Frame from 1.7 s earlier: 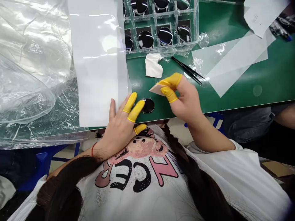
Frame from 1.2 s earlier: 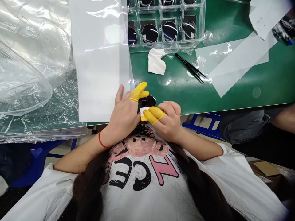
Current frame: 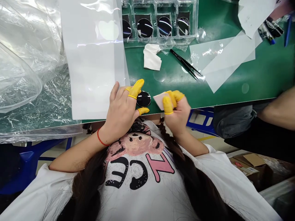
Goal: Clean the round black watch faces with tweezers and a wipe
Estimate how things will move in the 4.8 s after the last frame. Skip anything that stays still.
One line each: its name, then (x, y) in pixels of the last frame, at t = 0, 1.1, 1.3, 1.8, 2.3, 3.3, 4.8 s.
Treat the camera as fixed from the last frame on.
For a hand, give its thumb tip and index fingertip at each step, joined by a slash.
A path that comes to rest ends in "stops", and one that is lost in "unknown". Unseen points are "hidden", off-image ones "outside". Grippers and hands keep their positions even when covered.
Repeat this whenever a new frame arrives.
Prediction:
small white scraper card with yellow edge: (162, 100) (160, 95) (154, 96) (168, 82) (168, 78) stops
crumpled white wipe: (152, 57) (152, 57) (152, 57) (152, 57) (145, 95) outside (164, 87)
left hand: (144, 106)/(143, 85) (142, 106)/(143, 91) (142, 106)/(143, 90) (142, 108)/(142, 85) (140, 106)/(143, 87) (138, 104)/(140, 87) (141, 103)/(144, 80)
right hand: (164, 98)/(162, 97) (158, 95)/(157, 94) (152, 97)/(153, 98) (166, 76)/(169, 70) (146, 100)/(142, 100) outside (167, 89)/(160, 85)

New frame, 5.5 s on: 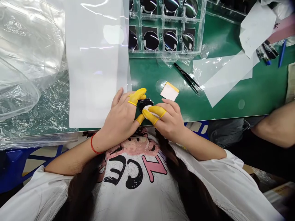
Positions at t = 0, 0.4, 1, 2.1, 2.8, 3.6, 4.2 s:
crumpled white wipe: (147, 109) (147, 109) (145, 104) (163, 110) (143, 106) (151, 109) (152, 102)
right hand: (152, 115)/(146, 116) (153, 115)/(147, 116) (146, 105)/(138, 105) (164, 109)/(161, 104) (145, 110)/(135, 109) (159, 114)/(146, 115) (156, 105)/(147, 102)

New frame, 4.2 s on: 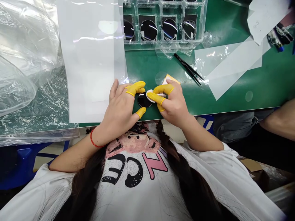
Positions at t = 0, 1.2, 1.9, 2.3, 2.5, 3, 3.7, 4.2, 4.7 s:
small white scraper card with yellow edge: (171, 81) (171, 81) (171, 81) (171, 81) (171, 83) (158, 91) stops
crumpled white wipe: (152, 96) (157, 96) (153, 106) (193, 86) stops
left hand: (140, 107)/(146, 88) (141, 107)/(145, 88) (141, 107)/(146, 90) (142, 107)/(144, 87) (142, 108)/(142, 86) (141, 108)/(143, 89) (141, 108)/(143, 91) (141, 108)/(141, 96) (142, 107)/(141, 93)
right hand: (156, 99)/(146, 97) (163, 101)/(153, 96) (156, 112)/(150, 114) (187, 95)/(184, 85) (166, 88)/(172, 79) (156, 96)/(154, 95) stops

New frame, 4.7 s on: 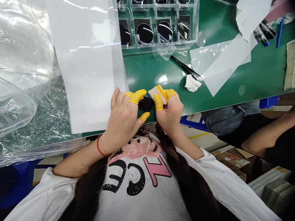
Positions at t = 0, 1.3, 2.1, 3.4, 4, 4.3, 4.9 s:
round black watch face: (146, 104) (145, 101) (146, 103) hidden outside stops
round black watch face: hidden hidden hidden hidden (151, 102) (138, 106) (143, 107)
small white scraper card with yellow edge: (158, 94) (150, 109) (158, 111) (163, 99) (163, 97) stops
left hand: (143, 110)/(142, 97) (143, 110)/(146, 93) (142, 110)/(147, 94) outside (151, 115)/(151, 74) (143, 114)/(140, 91) (150, 118)/(142, 96)
right hand: (156, 96)/(156, 96) (155, 110)/(148, 108) (163, 111)/(154, 113) (175, 98)/(174, 94) (155, 99)/(149, 92) (147, 106)/(142, 104) (187, 80)/(188, 74)

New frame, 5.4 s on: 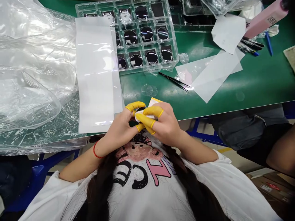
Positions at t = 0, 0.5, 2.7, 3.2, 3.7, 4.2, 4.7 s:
round black watch face: (141, 114) (142, 116) hidden hidden hidden (110, 106) (114, 104)
crumpled white wipe: (142, 116) (142, 121) (152, 90) stops
black tweezers: (175, 81) (175, 81) (191, 65) (179, 78) (150, 89) (147, 85) (149, 85)
right hand: (143, 122)/(136, 122) (146, 124)/(136, 129) (182, 83)/(185, 84) (169, 90)/(167, 84) (145, 94)/(146, 93) (129, 93)/(135, 94) (130, 94)/(135, 95)

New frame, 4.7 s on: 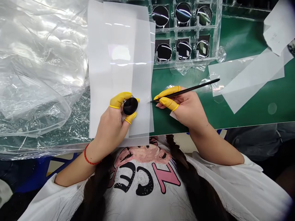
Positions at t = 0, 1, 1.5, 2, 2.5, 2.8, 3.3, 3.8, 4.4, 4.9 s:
round black watch face: (130, 106) (126, 102) (136, 123) (139, 126) (140, 126) (141, 125) (143, 124) (143, 125) (145, 126) (152, 117)
black tweezers: (185, 91) (228, 101) (204, 126) (200, 122) (203, 122) (203, 117) (203, 114) (198, 113) (230, 110) (188, 88)
left hand: (133, 114)/(130, 96) (134, 112)/(124, 91) (145, 136)/(138, 111) (147, 139)/(142, 116) (147, 137)/(142, 115) (148, 137)/(143, 115) (149, 136)/(143, 114) (148, 136)/(144, 116) (149, 135)/(147, 116) (150, 126)/(155, 107)
right hand: (157, 99)/(158, 98) (179, 108)/(178, 112) (170, 129)/(168, 125) (174, 124)/(170, 118) (174, 122)/(173, 120) (174, 117)/(172, 117) (174, 115)/(172, 115) (171, 114)/(170, 115) (193, 106)/(185, 105) (181, 107)/(189, 100)

